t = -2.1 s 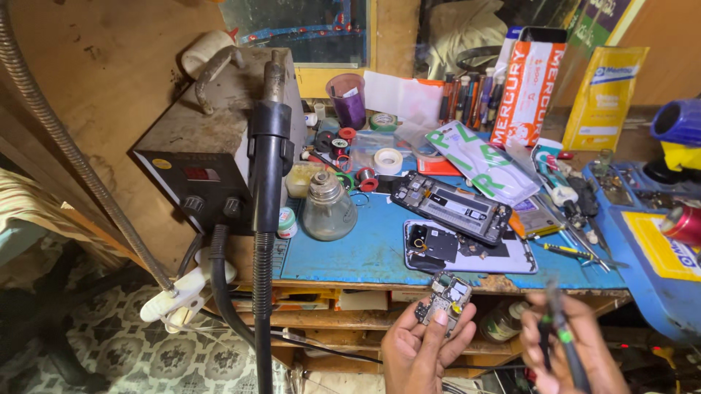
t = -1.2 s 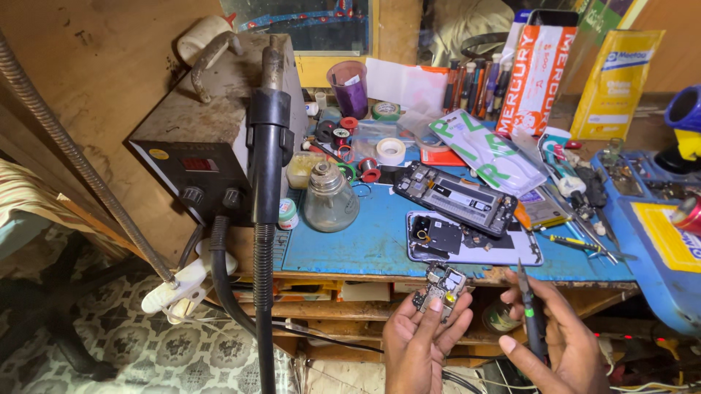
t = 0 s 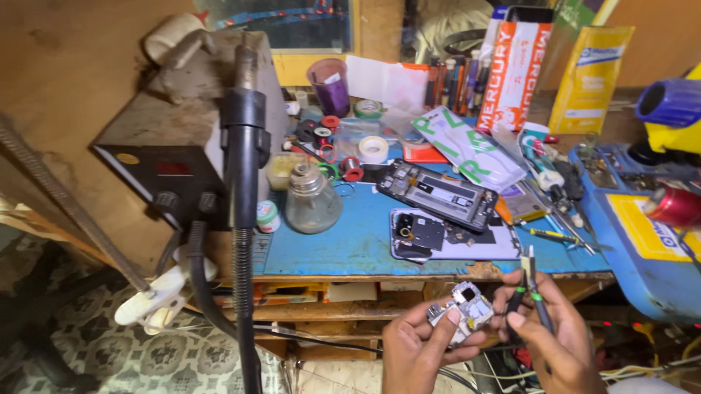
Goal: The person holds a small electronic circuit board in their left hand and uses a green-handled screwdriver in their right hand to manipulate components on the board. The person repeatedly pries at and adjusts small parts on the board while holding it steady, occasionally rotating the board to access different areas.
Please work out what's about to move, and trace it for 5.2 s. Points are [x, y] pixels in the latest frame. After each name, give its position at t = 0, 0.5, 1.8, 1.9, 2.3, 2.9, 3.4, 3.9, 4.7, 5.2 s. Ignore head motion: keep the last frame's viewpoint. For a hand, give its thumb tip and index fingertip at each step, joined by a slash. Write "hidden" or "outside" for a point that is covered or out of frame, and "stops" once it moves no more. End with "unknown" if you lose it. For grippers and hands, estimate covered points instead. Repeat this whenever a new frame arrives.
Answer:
small phone circuit board: [461, 311] [458, 310] [469, 319] [468, 319] [467, 316] [425, 285] [427, 288] [440, 293] [454, 299] [462, 305]
black and green handled cutting pliers: [531, 293] [520, 304] [523, 309] [522, 309] [527, 307] [506, 341] [482, 332] [486, 334] [509, 338] [517, 341]
left hand: [453, 312]/[458, 300] [451, 311]/[449, 290] [460, 321]/[466, 314] [460, 321]/[466, 314] [457, 318]/[461, 307] [420, 301]/[421, 281] [425, 302]/[426, 287] [440, 307]/[437, 289] [452, 316]/[451, 295] [455, 319]/[451, 299]
right hand: [515, 322]/[509, 280] [491, 323]/[499, 290] [497, 321]/[503, 293] [495, 321]/[503, 293] [499, 324]/[507, 291] [494, 356]/[479, 304] [484, 343]/[472, 294] [489, 342]/[478, 295] [509, 347]/[500, 303] [510, 347]/[508, 310]

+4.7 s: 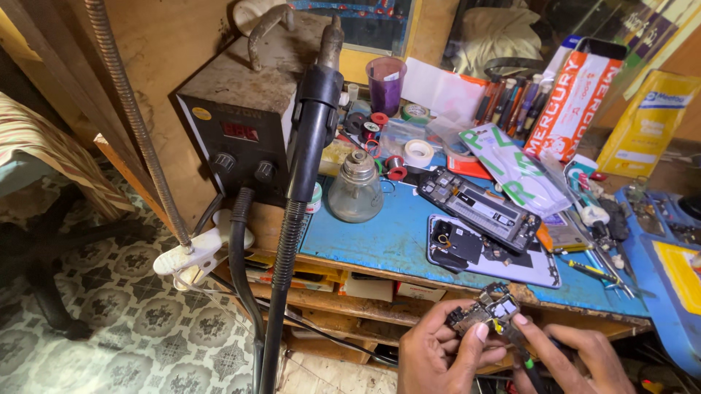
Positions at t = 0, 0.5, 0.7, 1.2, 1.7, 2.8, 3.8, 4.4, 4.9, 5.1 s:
small phone circuit board: [483, 311] [489, 318] [491, 320] [474, 304] [465, 300] [478, 308] [460, 300] [456, 298] [466, 304] [471, 310]
black and green handled cutting pliers: [526, 360] [532, 365] [534, 367] [520, 351] [518, 354] [516, 358] [512, 356] [531, 355] [509, 370] [507, 369]
left hand: [480, 327]/[479, 306] [482, 330]/[478, 311] [484, 331]/[481, 313] [471, 322]/[468, 298] [465, 318]/[460, 292] [462, 324]/[467, 297] [456, 312]/[451, 297] [452, 312]/[440, 280] [449, 310]/[448, 276] [454, 315]/[450, 290]
right hand: [523, 369]/[523, 324] [522, 370]/[529, 333] [525, 370]/[533, 336] [513, 357]/[526, 314] [511, 358]/[519, 313] [511, 362]/[516, 318] [510, 364]/[516, 318] [527, 359]/[535, 314] [504, 380]/[506, 333] [503, 383]/[503, 333]

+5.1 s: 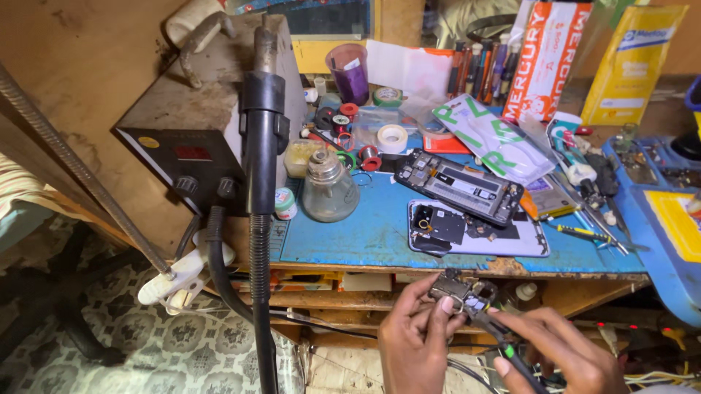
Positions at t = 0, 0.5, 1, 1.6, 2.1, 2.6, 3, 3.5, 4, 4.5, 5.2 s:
small phone circuit board: [462, 292] [457, 292] [472, 298] [474, 299] [480, 302] [476, 299] [466, 294] [469, 295] [492, 310] [448, 284] [443, 290]
black and green handled cutting pliers: [507, 347] [514, 346] [514, 348] [515, 349] [521, 352] [509, 356] [511, 356] [557, 328] [560, 314] [542, 337] [503, 332]
left hand: [445, 300]/[441, 274] [436, 293]/[440, 273] [455, 304]/[457, 282] [458, 304]/[463, 285] [461, 309]/[466, 274] [461, 311]/[458, 279] [453, 305]/[447, 274] [455, 304]/[451, 277] [481, 317]/[485, 297] [442, 295]/[442, 283] [445, 296]/[444, 285]
right hand: [505, 361]/[500, 311] [510, 361]/[505, 314] [510, 364]/[507, 314] [513, 367]/[509, 318] [521, 368]/[518, 330] [510, 369]/[515, 329] [509, 367]/[521, 325] [523, 340]/[541, 299] [529, 323]/[536, 292] [523, 344]/[521, 301] [500, 343]/[500, 296]

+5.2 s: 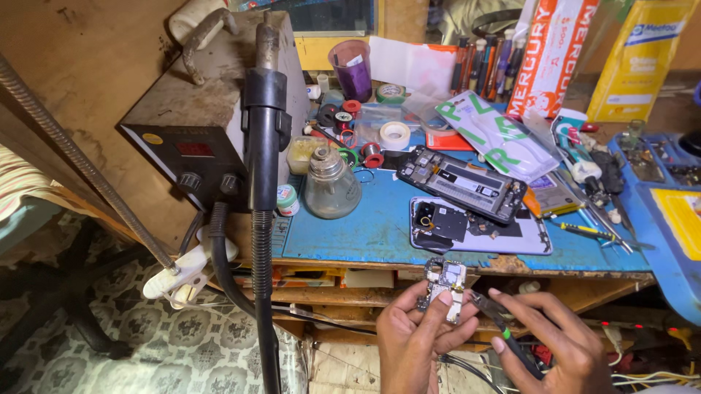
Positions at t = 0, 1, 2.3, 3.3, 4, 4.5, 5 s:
small phone circuit board: [444, 288] [461, 288] [459, 293] [454, 280] stops
black and green handled cutting pliers: [504, 329] [516, 343] [507, 346] [533, 337] [516, 344] [521, 340] [509, 349]
left hand: [445, 294]/[444, 283] [466, 301]/[460, 285] [461, 301]/[459, 279] [449, 297]/[435, 275] [437, 287]/[444, 269] [448, 293]/[437, 252] [442, 293]/[428, 259]
right hand: [501, 340]/[500, 293] [540, 362]/[492, 342] [503, 358]/[507, 320] [523, 346]/[523, 304] [511, 358]/[506, 315] [519, 353]/[507, 316] [503, 362]/[500, 323]

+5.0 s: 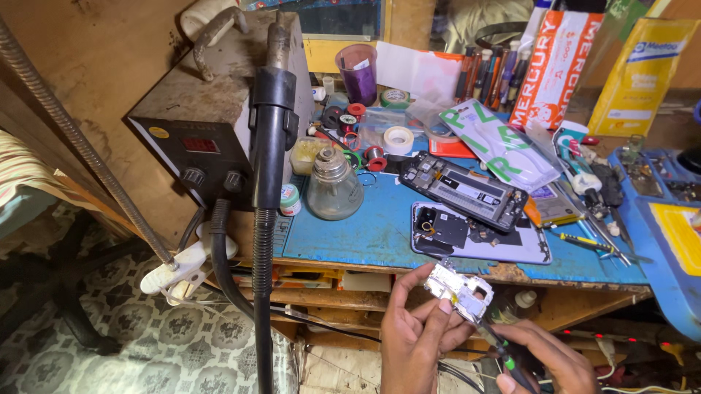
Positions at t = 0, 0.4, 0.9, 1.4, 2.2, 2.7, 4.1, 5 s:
black and green handled cutting pliers: [508, 359] [516, 358] [501, 353] [503, 344] [503, 337] [506, 339] [505, 341] [500, 340]
left hand: [445, 300]/[430, 265] [442, 295]/[430, 262] [440, 298]/[440, 268] [455, 311]/[448, 273] [457, 317]/[451, 274] stops
right hand: [502, 372]/[499, 332] [507, 369]/[501, 334] [503, 359]/[500, 313] [497, 353]/[499, 307] [496, 348]/[498, 308] [498, 342]/[505, 314] [495, 350]/[500, 313] [489, 344]/[498, 311]

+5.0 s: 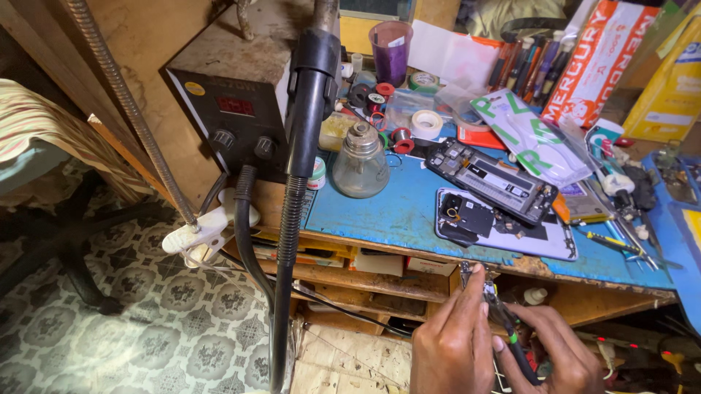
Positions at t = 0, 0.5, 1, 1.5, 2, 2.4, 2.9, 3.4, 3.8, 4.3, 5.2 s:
small phone circuit board: [483, 285] [485, 285] [487, 286] [485, 288] [481, 285] [483, 286] [490, 292] [468, 274] [471, 288] [449, 264] [449, 270]
black and green handled cutting pliers: [513, 335] [516, 337] [522, 339] [545, 347] [515, 342] [515, 339] [520, 344] [523, 348] [551, 344] [521, 323] [489, 313]
left hand: [479, 308]/[477, 265] [481, 308]/[478, 266] [481, 310]/[481, 269] [473, 300]/[464, 261] [468, 298]/[468, 281] [473, 300]/[476, 282] [477, 302]/[477, 280] [466, 291]/[467, 270] [461, 296]/[460, 282] [440, 283]/[435, 263] [442, 284]/[442, 263]
right hand: [501, 338]/[513, 306] [505, 336]/[516, 311] [507, 333]/[520, 316] [523, 350]/[536, 311] [504, 347]/[521, 308] [510, 343]/[526, 310] [518, 351]/[532, 321] [516, 354]/[531, 313] [520, 351]/[531, 297] [509, 330]/[512, 279] [502, 321]/[492, 279]

